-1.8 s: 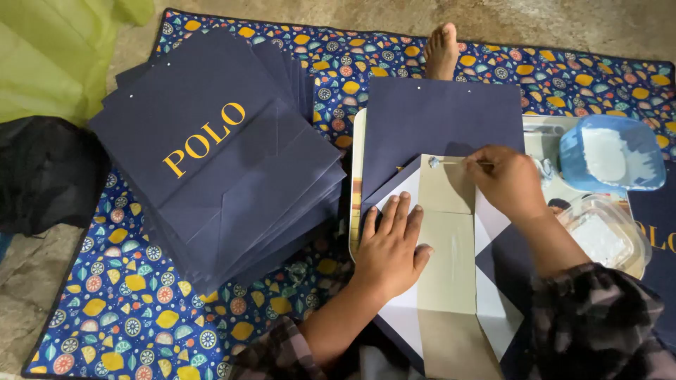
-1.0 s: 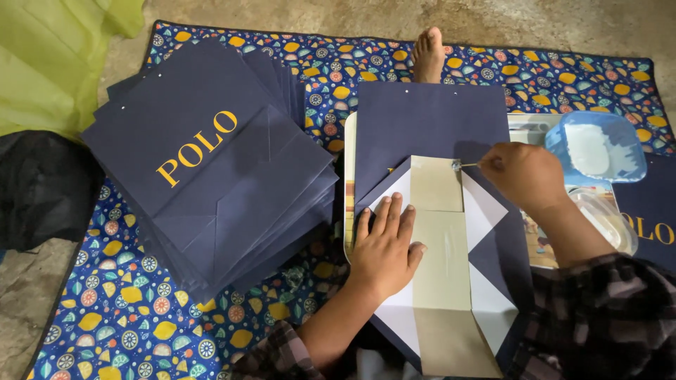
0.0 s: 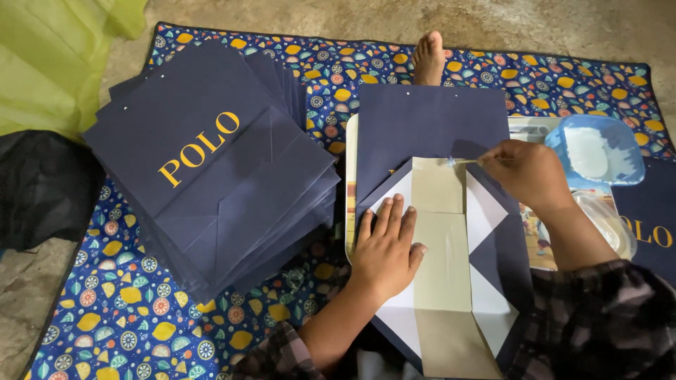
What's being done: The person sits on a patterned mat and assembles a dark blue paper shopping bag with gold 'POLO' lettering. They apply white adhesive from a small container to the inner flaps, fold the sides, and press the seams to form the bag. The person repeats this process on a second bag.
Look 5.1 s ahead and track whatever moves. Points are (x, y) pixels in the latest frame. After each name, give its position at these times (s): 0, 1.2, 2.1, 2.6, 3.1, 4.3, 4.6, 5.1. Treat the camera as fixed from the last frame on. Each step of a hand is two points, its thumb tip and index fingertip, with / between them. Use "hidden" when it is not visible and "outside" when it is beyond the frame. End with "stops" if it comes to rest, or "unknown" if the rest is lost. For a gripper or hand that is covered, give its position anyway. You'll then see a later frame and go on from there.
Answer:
thin glue applicator stick: (470, 160) (387, 204) (384, 205) (382, 206) (383, 203) (416, 174) (414, 173) (382, 203)
left hand: (425, 249)/(412, 210) (421, 248)/(412, 223) (421, 245)/(412, 225) (419, 244)/(412, 222) (421, 244)/(410, 225) (427, 248)/(416, 210) (427, 248)/(416, 210) (422, 245)/(413, 221)
right hand: (488, 163)/(487, 160) (400, 203)/(405, 201) (389, 207)/(398, 206) (388, 209)/(391, 207) (391, 207)/(395, 205) (428, 184)/(429, 179) (427, 181)/(429, 176) (394, 208)/(393, 204)

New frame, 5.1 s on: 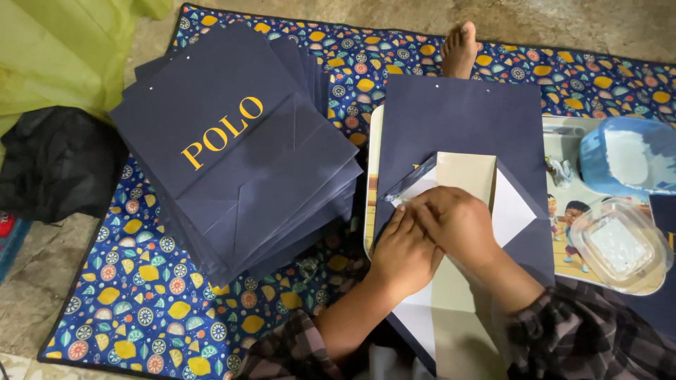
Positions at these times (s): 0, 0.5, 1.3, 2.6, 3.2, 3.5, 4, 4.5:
thin glue applicator stick: (405, 199) (511, 160) (624, 157) (559, 201) (524, 184) (508, 168) (546, 212) (558, 220)
right hand: (417, 205)/(417, 200) (532, 168)/(527, 169) (646, 156)/(641, 159) (589, 206)/(579, 208) (542, 184)/(540, 192) (522, 167)/(523, 174) (562, 212)/(561, 214) (572, 215)/(570, 220)

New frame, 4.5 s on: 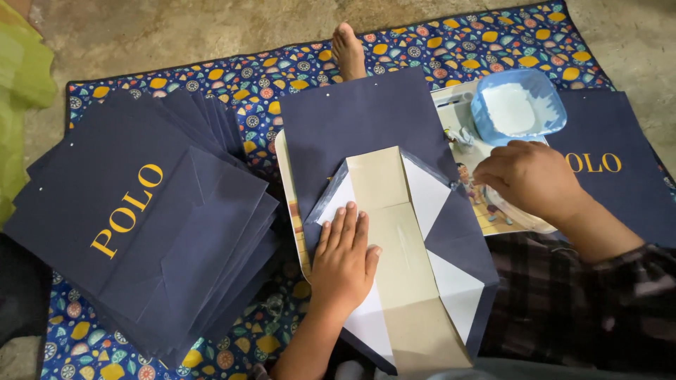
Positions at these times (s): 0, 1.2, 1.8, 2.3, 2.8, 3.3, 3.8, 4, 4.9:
dark blue POLO paper bag: (382, 207) (382, 207) (382, 207) (382, 207) (382, 207) (380, 212) (381, 208) (377, 208) (366, 194)
thin glue applicator stick: (470, 183) (431, 163) (399, 145) (521, 114) (522, 193) stops
small crumpled white rag: (459, 138) (459, 138) (459, 138) (459, 138) (459, 138) (459, 138) (459, 138) (459, 138) (429, 181)
left hand: (379, 246)/(365, 213) (378, 245)/(365, 212) (378, 246)/(362, 212) (375, 245)/(364, 213) (353, 245)/(361, 210) (349, 252)/(311, 190) (354, 253)/(344, 234) (351, 255)/(360, 236) (347, 238)/(349, 218)
right hand: (480, 174)/(481, 179) (441, 160)/(444, 159) (413, 138)/(409, 142) (542, 120)/(546, 120) (522, 184)/(526, 173) (447, 162)/(434, 136) (423, 238)/(423, 214) (427, 230)/(425, 218) (430, 188)/(424, 184)

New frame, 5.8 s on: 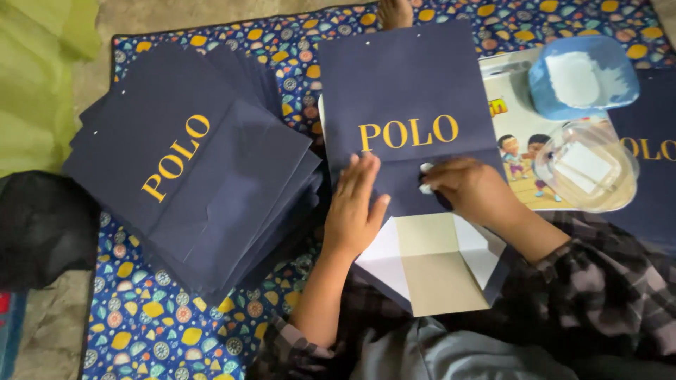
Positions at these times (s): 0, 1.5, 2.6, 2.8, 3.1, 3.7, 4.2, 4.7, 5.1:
dark blue POLO paper bag: (412, 161) (412, 161) (412, 161) (412, 161) (412, 161) (415, 139) (409, 113) (415, 120) (414, 124)
small crumpled white rag: (427, 178) (357, 186) (413, 204) (407, 203) (466, 179) (515, 126) (540, 129) stops
left hand: (386, 196)/(376, 159) (366, 227)/(340, 157) (394, 201)/(386, 170) (393, 202)/(387, 170) (393, 203)/(386, 170) (392, 184)/(383, 153) (387, 145)/(379, 118) (415, 219)/(388, 157) (411, 217)/(387, 158)
right hand: (432, 186)/(423, 181) (358, 176)/(355, 184) (419, 206)/(411, 211) (412, 207)/(404, 210) (476, 180)/(468, 182) (526, 140)/(521, 137) (510, 179)/(508, 172) (503, 202)/(489, 194) (583, 188)/(587, 177)

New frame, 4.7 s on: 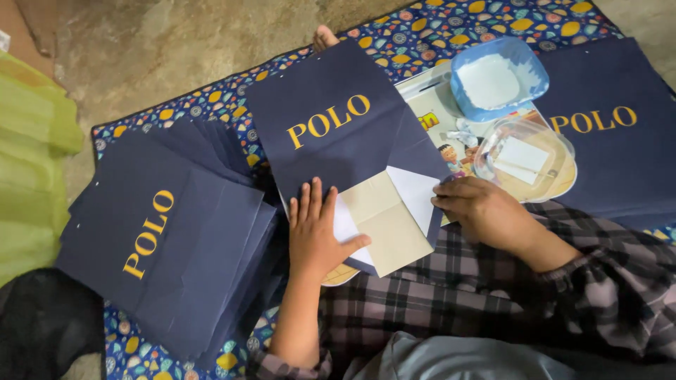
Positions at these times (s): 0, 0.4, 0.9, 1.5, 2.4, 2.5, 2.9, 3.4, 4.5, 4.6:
thin glue applicator stick: (518, 167) (524, 167) (515, 129) (504, 83) (503, 90) (503, 93) (460, 160) (456, 167) (436, 220) (436, 220)
left hand: (370, 243)/(333, 190) (368, 241)/(332, 191) (369, 243)/(333, 193) (371, 241)/(332, 190) (372, 240)/(332, 191) (371, 241)/(333, 191) (366, 233)/(329, 188) (370, 225)/(330, 183) stops
right hand: (448, 209)/(434, 205) (526, 177)/(529, 165) (558, 123)/(554, 117) (520, 72)/(514, 77) (529, 83)/(528, 84) (525, 87)/(527, 89) (480, 147)/(477, 153) (476, 155)/(472, 160) (451, 208)/(449, 210) (445, 213)/(452, 210)

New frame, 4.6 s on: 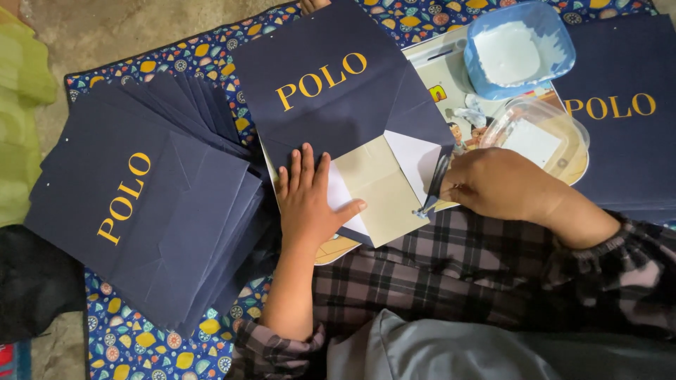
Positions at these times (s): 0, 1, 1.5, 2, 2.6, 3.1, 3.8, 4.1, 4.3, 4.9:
thin glue applicator stick: (434, 204) (452, 151) (459, 145) (462, 141) (462, 145) (459, 149) (452, 173) (465, 142) (460, 144) (457, 158)
right hand: (445, 198)/(452, 194) (469, 144)/(467, 144) (480, 135)/(474, 139) (485, 128)/(481, 138) (483, 141)/(481, 147) (476, 143)/(483, 149) (470, 171)/(463, 171) (485, 139)/(480, 136) (481, 143)/(483, 145) (477, 155)/(473, 161)

